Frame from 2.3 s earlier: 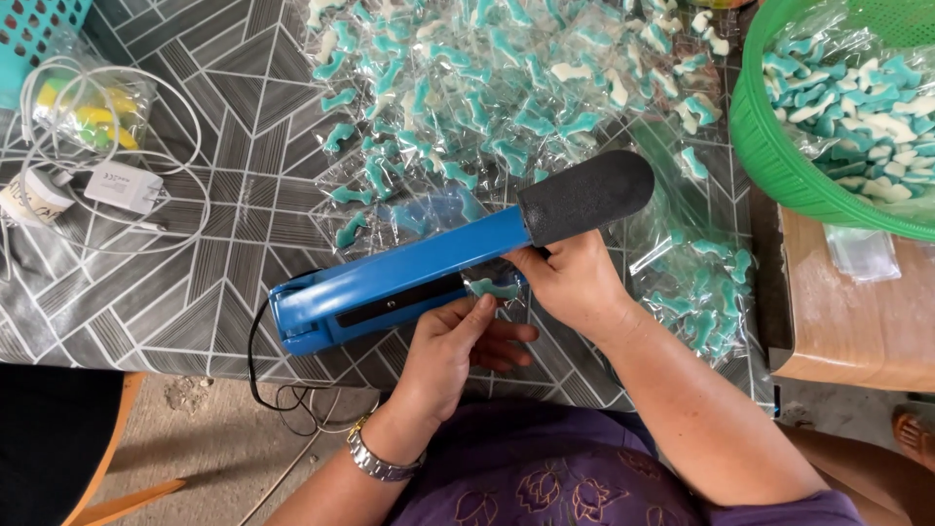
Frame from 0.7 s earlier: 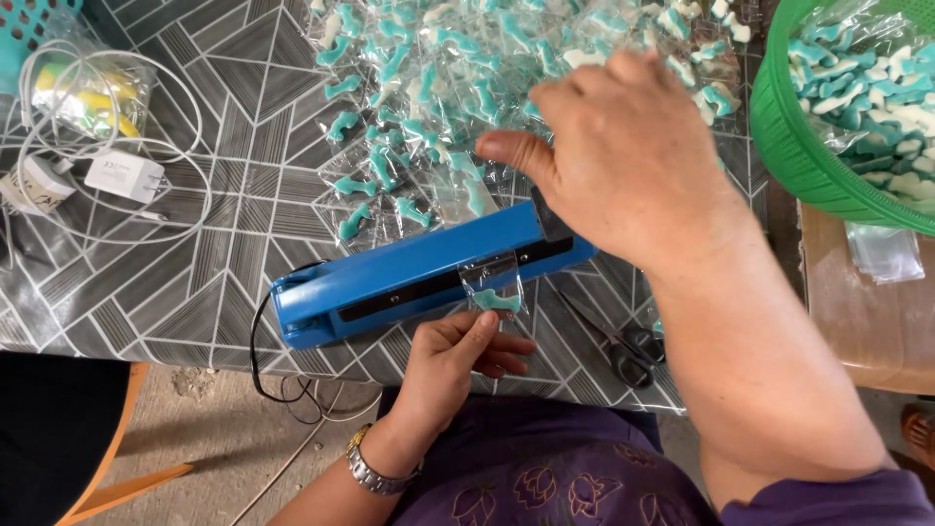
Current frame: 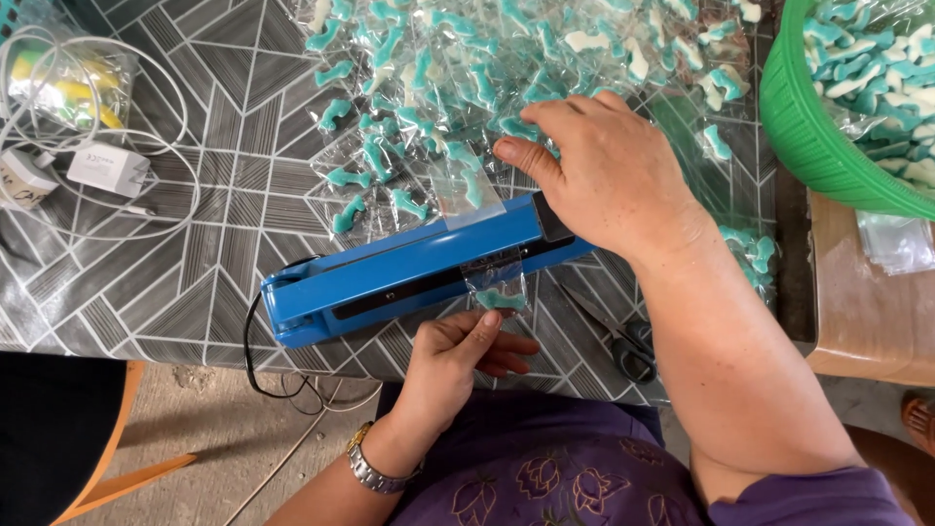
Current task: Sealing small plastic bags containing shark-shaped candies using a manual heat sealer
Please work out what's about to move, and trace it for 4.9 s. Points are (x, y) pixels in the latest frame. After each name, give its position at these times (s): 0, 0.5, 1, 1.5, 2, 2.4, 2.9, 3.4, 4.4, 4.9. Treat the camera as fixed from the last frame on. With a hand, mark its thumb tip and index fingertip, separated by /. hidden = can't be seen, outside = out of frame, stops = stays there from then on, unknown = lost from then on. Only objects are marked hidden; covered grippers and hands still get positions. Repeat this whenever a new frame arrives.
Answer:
left hand: (496, 313)/(524, 332) (501, 315)/(527, 330) (506, 314)/(519, 330) (502, 307)/(526, 318) (500, 303)/(525, 314) (505, 305)/(522, 325) (507, 308)/(523, 291) (506, 317)/(515, 307) (506, 307)/(519, 296) (496, 306)/(516, 286)
right hand: (510, 152)/(526, 109) (517, 153)/(517, 122) (513, 153)/(517, 132) (515, 154)/(517, 131) (515, 157)/(520, 132) (517, 156)/(523, 126) (621, 154)/(594, 127) (494, 341)/(499, 240) (496, 357)/(480, 241) (524, 196)/(519, 183)

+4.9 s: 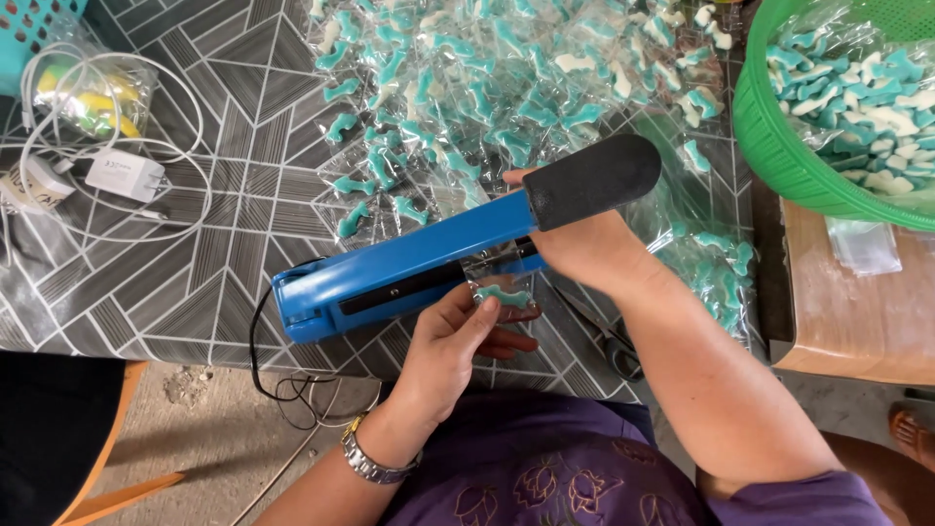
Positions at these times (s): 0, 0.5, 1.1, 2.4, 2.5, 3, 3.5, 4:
narrow clear plastic candy bag: (494, 272) (495, 276) (532, 280) (560, 294) (561, 293) (545, 314) (553, 319) (549, 323)
green plastic basket of shark candies: (866, 96) (866, 96) (866, 96) (922, 86) (923, 83) (871, 120) (852, 127) (845, 135)
left hand: (495, 299)/(513, 283) (494, 293)/(513, 283) (522, 298)/(536, 272) (546, 289)/(550, 275) (545, 291)/(550, 276) (530, 292)/(531, 284) (542, 298)/(546, 293) (535, 292)/(540, 282)
right hand: (521, 196)/(516, 186) (498, 218)/(496, 212) (563, 291)/(574, 249) (852, 174)/(814, 129) (839, 176)/(809, 132) (751, 204)/(766, 186) (739, 206)/(760, 187) (733, 242)/(701, 180)

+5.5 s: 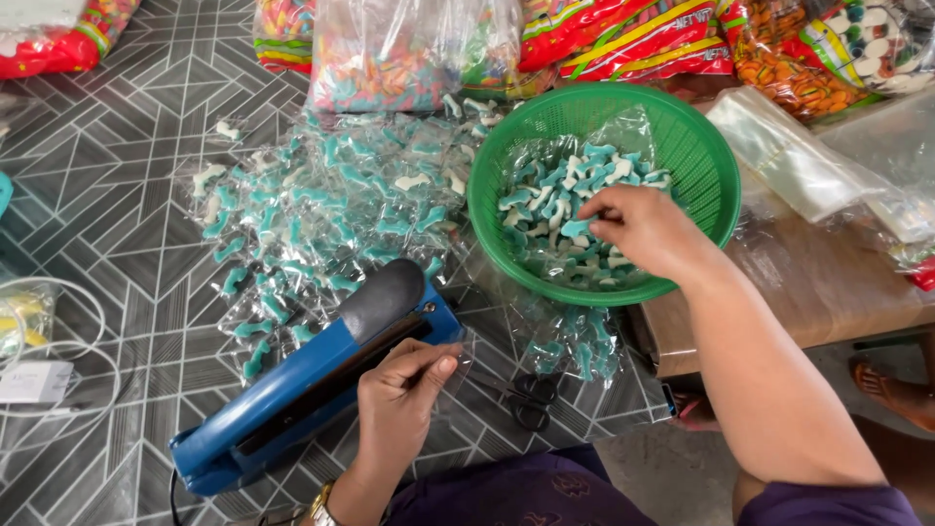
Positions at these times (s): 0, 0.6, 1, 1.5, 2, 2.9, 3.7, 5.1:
teal shark-shaped candy: (577, 228) (460, 331) (462, 340) (463, 346) (449, 360) (448, 382) stops
left hand: (452, 361)/(458, 346) (454, 366)/(460, 347) (453, 369)/(458, 351) (453, 373)/(456, 349) (440, 364)/(451, 344) (465, 405)/(461, 376) (460, 410)/(449, 366) (453, 415)/(436, 361)
right hand: (590, 230)/(578, 223) (480, 323)/(468, 312) (479, 333)/(468, 325) (475, 335)/(462, 328) (451, 377)/(447, 357) (459, 376)/(458, 319) (465, 363)/(466, 353) (465, 355)/(470, 306)

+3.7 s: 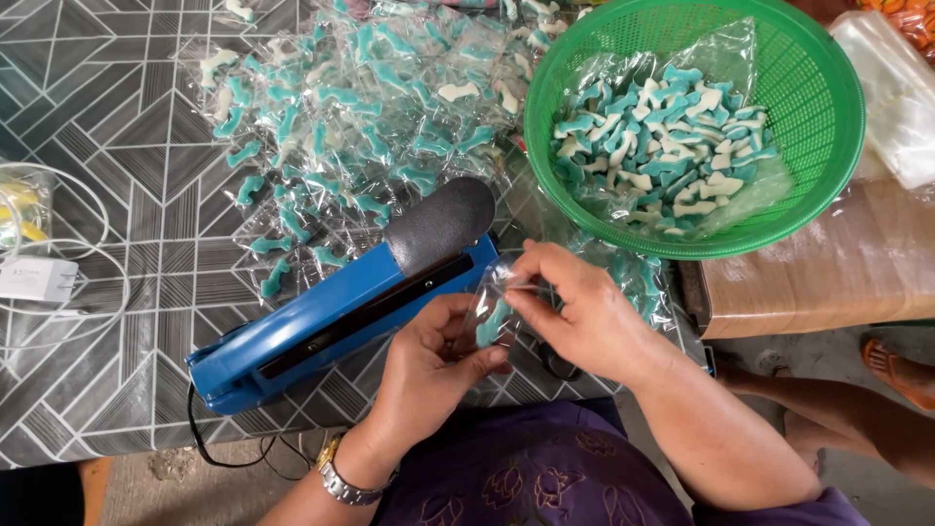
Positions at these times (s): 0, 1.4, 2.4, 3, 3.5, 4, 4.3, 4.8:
narrow clear plastic candy bag: (494, 307) (484, 316) (485, 316) (469, 314) (449, 317) (392, 315) (398, 307) (406, 308)
teal shark-shaped candy: (492, 323) (485, 317) (483, 321) (463, 350) (455, 324) (392, 318) (391, 306) (398, 302)
left hand: (502, 354)/(493, 306) (491, 357)/(476, 299) (484, 352)/(474, 304) (464, 327)/(473, 325) (444, 344)/(453, 321) (415, 328)/(418, 360) (410, 327)/(431, 336) (408, 320)/(437, 319)
right hand: (512, 304)/(515, 294) (512, 296)/(521, 243) (508, 311)/(519, 265) (469, 338)/(485, 273) (457, 287)/(465, 237) (401, 368)/(387, 291) (415, 362)/(406, 307) (309, 191)/(361, 121)

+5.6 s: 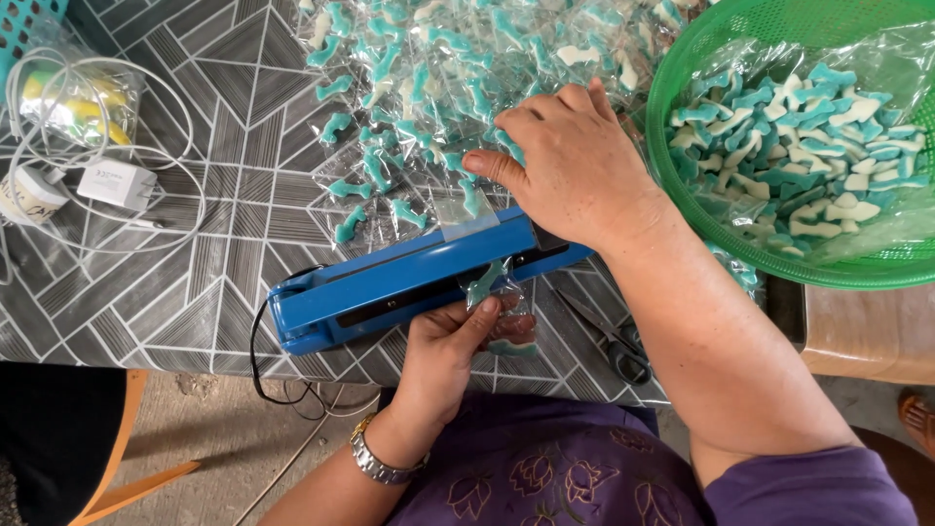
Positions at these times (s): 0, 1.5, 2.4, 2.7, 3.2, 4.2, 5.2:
narrow clear plastic candy bag: (494, 288) (493, 286) (495, 284) (494, 280) (489, 276) (487, 280) (461, 293)
teal shark-shaped candy: (485, 282) (486, 283) (487, 281) (487, 278) (482, 273) (481, 274) (454, 289)
left hand: (496, 302)/(520, 304) (504, 295)/(528, 311) (509, 297)/(532, 323) (501, 284)/(532, 307) (502, 291)/(518, 279) (498, 289)/(511, 281) (463, 301)/(486, 295)
right hand: (482, 165)/(497, 115) (488, 161)/(510, 157) (483, 167)/(500, 166) (481, 163)/(498, 158) (480, 158)/(508, 164) (691, 231)/(674, 159) (483, 146)/(516, 120)

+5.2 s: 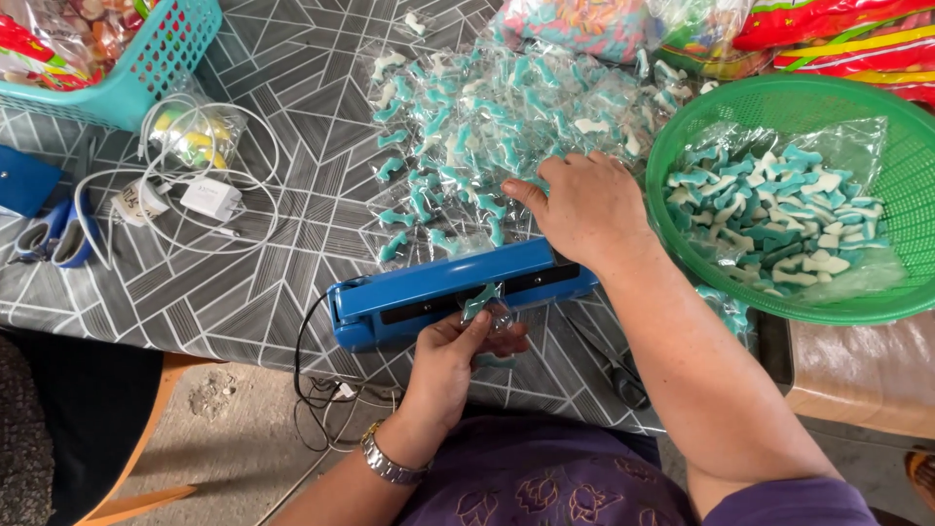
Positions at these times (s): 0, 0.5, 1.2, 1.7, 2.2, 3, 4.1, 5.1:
left hand: (488, 310)/(507, 310) (497, 318)/(511, 318) (505, 322)/(520, 315) (496, 316)/(519, 328) (493, 308)/(513, 318) (491, 308)/(507, 307) (487, 312)/(504, 305) (493, 301)/(507, 308)
right hand: (513, 187)/(540, 172) (512, 193)/(542, 212) (513, 198)/(534, 198) (515, 200)/(534, 194) (522, 179)/(557, 192) (524, 312)/(518, 261) (541, 333)/(527, 272) (581, 323)/(562, 282)

